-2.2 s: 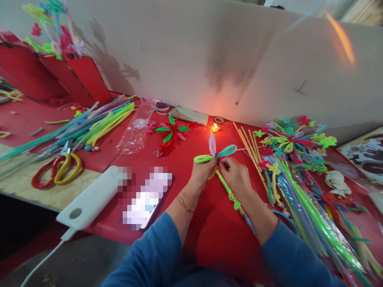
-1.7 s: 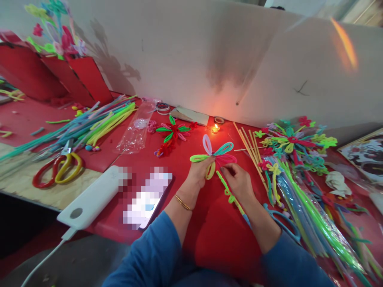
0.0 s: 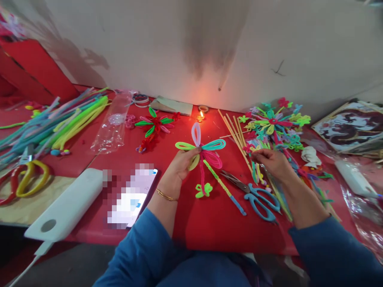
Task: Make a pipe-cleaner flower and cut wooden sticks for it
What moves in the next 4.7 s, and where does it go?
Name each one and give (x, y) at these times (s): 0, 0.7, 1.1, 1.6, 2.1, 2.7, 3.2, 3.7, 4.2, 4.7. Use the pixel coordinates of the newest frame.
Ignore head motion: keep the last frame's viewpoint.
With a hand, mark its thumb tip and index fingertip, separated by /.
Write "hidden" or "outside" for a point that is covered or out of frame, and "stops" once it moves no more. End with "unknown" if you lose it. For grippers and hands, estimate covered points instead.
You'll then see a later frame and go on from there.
yellow pipe-cleaner stem with small blossom: (257, 169) (257, 166) (262, 138) (230, 153) (231, 162) (233, 173) (238, 175) (238, 177) (241, 178) (243, 178)
left hand: (203, 148)/(200, 151) (202, 147)/(199, 151) (204, 147)/(201, 151) (206, 149)/(205, 152) (204, 149)/(202, 154) (203, 148)/(200, 153) (206, 149)/(204, 153) (206, 152)/(203, 156) (205, 149)/(203, 156) (209, 154)/(205, 157)
right hand: (252, 154)/(250, 154) (260, 164)/(254, 165) (255, 143)/(254, 143) (225, 154)/(222, 155) (222, 158)/(217, 158) (221, 160)/(216, 157) (222, 159)/(218, 163) (219, 162)/(215, 167) stops

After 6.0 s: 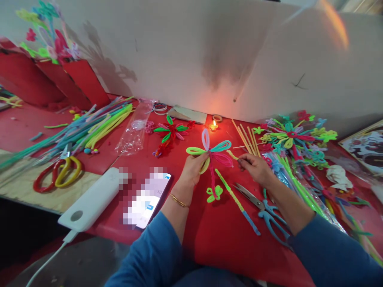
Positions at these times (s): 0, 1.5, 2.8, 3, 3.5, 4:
yellow pipe-cleaner stem with small blossom: (238, 159) (238, 181) stops
thin white glue stick: (239, 147) (215, 125) (216, 152) (217, 153) hidden hidden
right hand: (238, 161)/(237, 164) (218, 125)/(218, 125) (220, 153)/(218, 155) (220, 154)/(218, 156) (221, 156)/(220, 159) (224, 157)/(222, 160)

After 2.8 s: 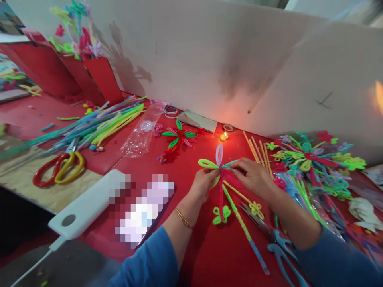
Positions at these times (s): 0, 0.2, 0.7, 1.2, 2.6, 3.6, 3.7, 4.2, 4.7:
multicolored looped pipe-cleaner flower: (220, 167) (221, 168) (221, 169) (222, 170) (219, 166) (225, 172) (225, 173) (224, 176) (227, 179)
yellow pipe-cleaner stem with small blossom: (248, 203) (248, 203) (248, 203) (248, 203) (250, 203) hidden hidden hidden (262, 217)
thin white glue stick: (228, 167) (229, 168) hidden hidden (251, 162) stops
left hand: (225, 169)/(223, 170) (226, 170)/(224, 172) (226, 171)/(223, 173) (226, 172)/(224, 172) (223, 169)/(219, 171) (229, 175)/(228, 176) (230, 175)/(229, 177) (229, 179)/(225, 182) (232, 181)/(227, 185)
right hand: (232, 170)/(229, 170) (232, 170)/(229, 171) (233, 172)/(230, 175) (236, 174)/(233, 177) (239, 183)/(237, 185) (236, 179)/(234, 181) (235, 179)/(234, 180) (235, 182)/(232, 183) (241, 186)/(234, 182)

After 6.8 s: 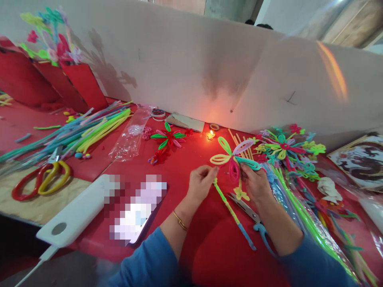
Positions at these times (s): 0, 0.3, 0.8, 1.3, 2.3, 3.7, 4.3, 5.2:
multicolored looped pipe-cleaner flower: (232, 156) (222, 156) (209, 160) (210, 161) (205, 159) stops
yellow pipe-cleaner stem with small blossom: (240, 189) (222, 191) (205, 196) (207, 198) (205, 196) (200, 198) stops
teal pipe-cleaner stem with pink blossom: (259, 183) (259, 183) (259, 183) (262, 188) (243, 167) (226, 162) (226, 162) hidden
thin white glue stick: (235, 156) (235, 156) (235, 156) (235, 156) (235, 156) (214, 133) (213, 134) (225, 155)
left hand: (214, 166)/(215, 175) (221, 169)/(224, 168) (212, 163)/(211, 164) (213, 163)/(211, 163) (207, 159)/(206, 161) (205, 162)/(205, 166) (203, 160)/(203, 163) (205, 161)/(205, 167)
right hand: (240, 164)/(240, 163) (228, 166)/(229, 164) (224, 180)/(221, 175) (266, 189)/(259, 186) (239, 160)/(237, 158) (216, 133)/(215, 133) (216, 134)/(215, 133) (220, 155)/(218, 154)

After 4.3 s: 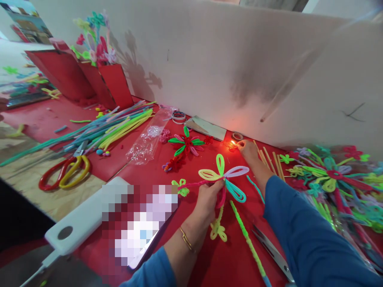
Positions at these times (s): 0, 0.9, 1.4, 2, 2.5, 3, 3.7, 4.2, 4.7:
multicolored looped pipe-cleaner flower: (223, 178) (225, 179) (229, 181) (229, 181) (230, 180) (230, 180) (227, 178) (224, 177) (234, 183)
teal pipe-cleaner stem with pink blossom: (256, 187) hidden hidden hidden hidden hidden (256, 185) (261, 188) (253, 199)
thin white glue stick: (236, 144) (256, 180) (262, 182) (267, 182) (268, 182) (271, 180) (266, 178) stops
left hand: (225, 179)/(225, 182) (228, 181)/(226, 187) (233, 184)/(232, 186) (234, 185)/(232, 186) (233, 183)/(232, 184) (233, 183)/(232, 183) (230, 181)/(227, 184) (229, 181)/(226, 183) (237, 187)/(236, 188)
right hand: (240, 145)/(238, 144) (249, 177)/(246, 175) (241, 187)/(234, 186) (245, 189)/(237, 188) (247, 189)/(240, 188) (249, 189)/(243, 187) (256, 186)/(254, 185) (262, 193)/(256, 190) (248, 192)/(244, 192)

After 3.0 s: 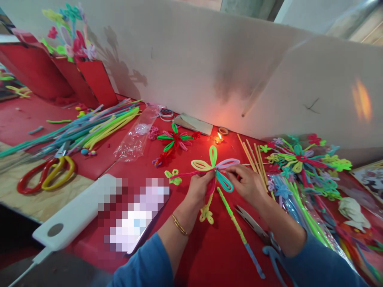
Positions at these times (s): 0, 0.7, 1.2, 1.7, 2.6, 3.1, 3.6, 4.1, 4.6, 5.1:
multicolored looped pipe-cleaner flower: (214, 168) (211, 167) (210, 166) (218, 170) (221, 175) (219, 177) (223, 176) (226, 181) (221, 177) (227, 185)
yellow pipe-cleaner stem with small blossom: (207, 209) (208, 208) (207, 208) (208, 212) (207, 216) (206, 219) (207, 218) (207, 222) (203, 218) (203, 222)
teal pipe-cleaner stem with pink blossom: hidden (239, 173) (241, 173) (235, 183) hidden hidden hidden hidden (249, 219) (248, 223)
left hand: (216, 170)/(216, 171) (214, 168)/(212, 172) (213, 169)/(212, 172) (220, 173)/(220, 174) (224, 176)/(225, 175) (223, 176)/(224, 176) (223, 174)/(222, 183) (230, 182)/(228, 184) (224, 178)/(221, 182) (229, 186)/(226, 187)
right hand: (230, 173)/(225, 173) (239, 174)/(238, 173) (241, 177)/(238, 175) (230, 176)/(227, 178) (225, 177)/(223, 179) (225, 177)/(221, 182) (229, 178)/(225, 178) (236, 187)/(231, 182) (287, 213)/(276, 210) (270, 182)/(263, 179)

